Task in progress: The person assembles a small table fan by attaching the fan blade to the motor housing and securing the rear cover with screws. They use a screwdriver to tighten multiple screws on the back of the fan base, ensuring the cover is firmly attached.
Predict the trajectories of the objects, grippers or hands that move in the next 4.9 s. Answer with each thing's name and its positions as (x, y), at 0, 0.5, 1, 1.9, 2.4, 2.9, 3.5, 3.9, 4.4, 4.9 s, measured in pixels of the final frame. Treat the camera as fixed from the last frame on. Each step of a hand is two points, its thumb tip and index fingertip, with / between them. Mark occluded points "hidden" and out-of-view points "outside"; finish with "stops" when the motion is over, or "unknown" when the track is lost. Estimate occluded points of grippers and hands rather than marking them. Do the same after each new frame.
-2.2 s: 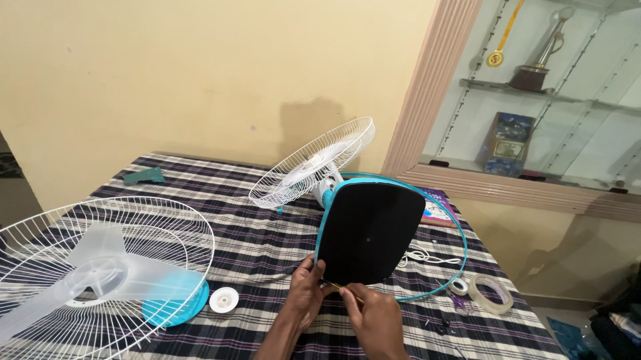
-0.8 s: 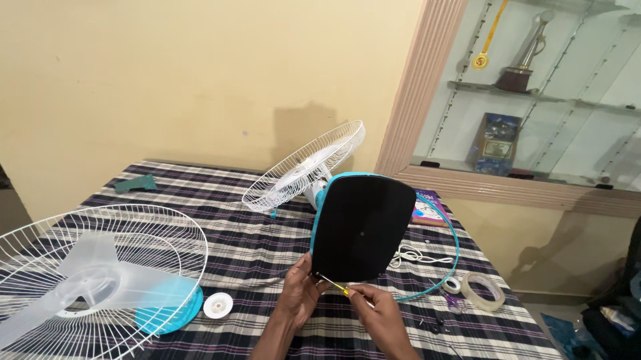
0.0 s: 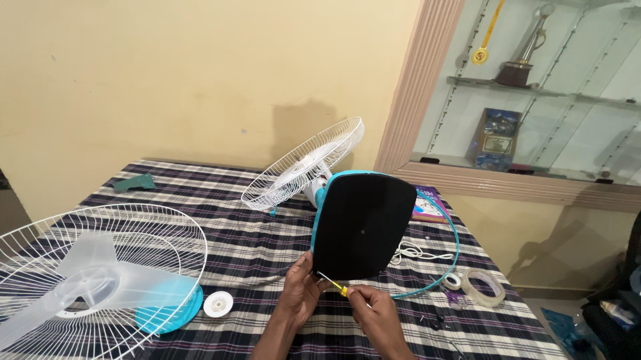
small silver screw: (319, 272) (320, 272) (321, 273) (319, 271) (313, 261) (315, 262) stops
right hand: (350, 290)/(341, 297) (349, 290)/(341, 297) (350, 290)/(344, 298) (346, 296)/(346, 279) (350, 288)/(348, 274) (351, 284)/(342, 279) (349, 284)/(341, 281) (349, 283)/(341, 280) (347, 284)/(344, 277) (340, 281)/(341, 269)

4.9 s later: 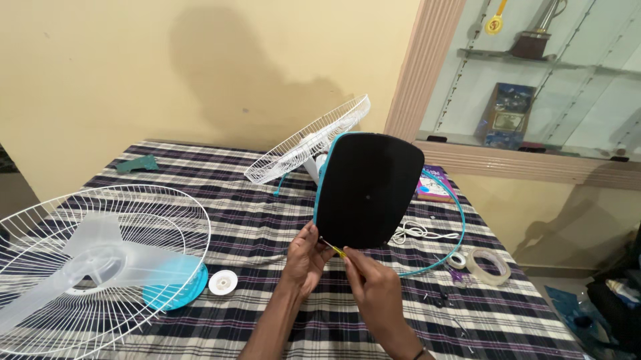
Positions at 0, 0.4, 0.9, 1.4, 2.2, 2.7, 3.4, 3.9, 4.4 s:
right hand: (343, 257)/(343, 245) (347, 272)/(333, 253) (352, 259)/(348, 253) (352, 259)/(344, 253) (349, 256)/(344, 253) (346, 255)/(345, 244) (344, 264)/(343, 251) (354, 252)/(347, 253) (359, 249)/(347, 261)

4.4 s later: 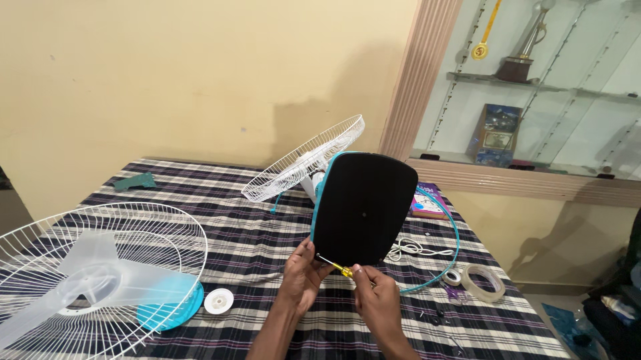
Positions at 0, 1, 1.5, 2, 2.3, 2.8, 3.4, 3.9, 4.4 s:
yellow-handled screwdriver: (347, 272) (336, 271) (352, 264) (348, 270) (347, 271) (341, 273) (358, 264) (347, 272) (348, 272)
right hand: (356, 266)/(345, 278) (338, 283)/(344, 269) (354, 271)/(354, 263) (354, 273)/(347, 274) (352, 273)/(346, 275) (343, 284)/(346, 267) (362, 270)/(358, 263) (354, 273)/(344, 272) (354, 272)/(345, 272)

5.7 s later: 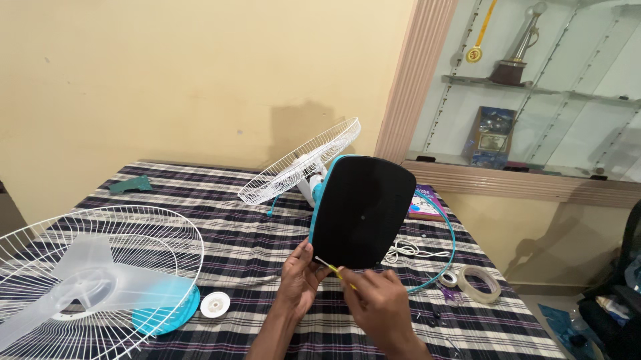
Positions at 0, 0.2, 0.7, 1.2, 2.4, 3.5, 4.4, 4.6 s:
right hand: (345, 285)/(344, 273) (354, 272)/(349, 270) (354, 271)/(346, 274) (358, 269)/(346, 276) (354, 273)/(351, 277) (349, 275)/(348, 275) (358, 287)/(342, 273) (355, 286)/(341, 275)

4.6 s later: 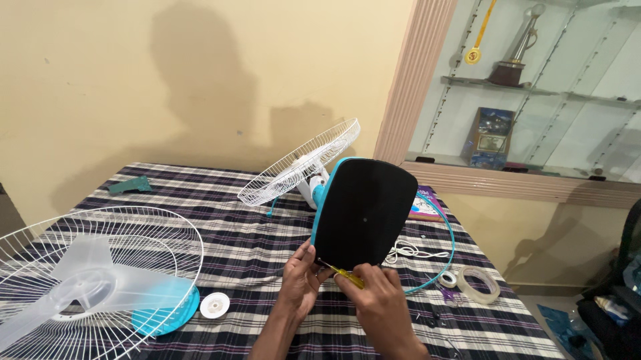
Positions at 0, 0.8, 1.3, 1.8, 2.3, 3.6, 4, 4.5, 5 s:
yellow-handled screwdriver: (346, 275) (350, 275) (349, 275) (343, 279) (352, 274) (341, 282) (357, 266) (353, 272) (345, 280)
right hand: (354, 286)/(340, 276) (358, 272)/(348, 276) (353, 271)/(346, 273) (347, 289)/(338, 274) (358, 270)/(349, 272) (345, 292)/(335, 278) (357, 274)/(358, 261) (361, 272)/(353, 279) (351, 275)/(347, 293)

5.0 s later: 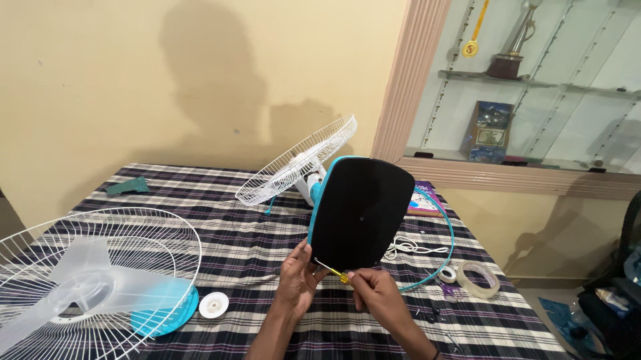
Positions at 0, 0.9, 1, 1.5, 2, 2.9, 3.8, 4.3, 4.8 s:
yellow-handled screwdriver: (344, 278) (335, 276) (342, 278) (349, 273) (384, 306) (380, 321) stops
small silver screw: (316, 259) (315, 260) (315, 259) (315, 260) (317, 264) (317, 264) hidden hidden (311, 275)
right hand: (350, 273)/(346, 291) (337, 288)/(339, 276) (345, 286)/(337, 275) (350, 280)/(351, 271) (383, 309)/(387, 307) (348, 269)/(350, 263) (313, 270)/(318, 268) stops

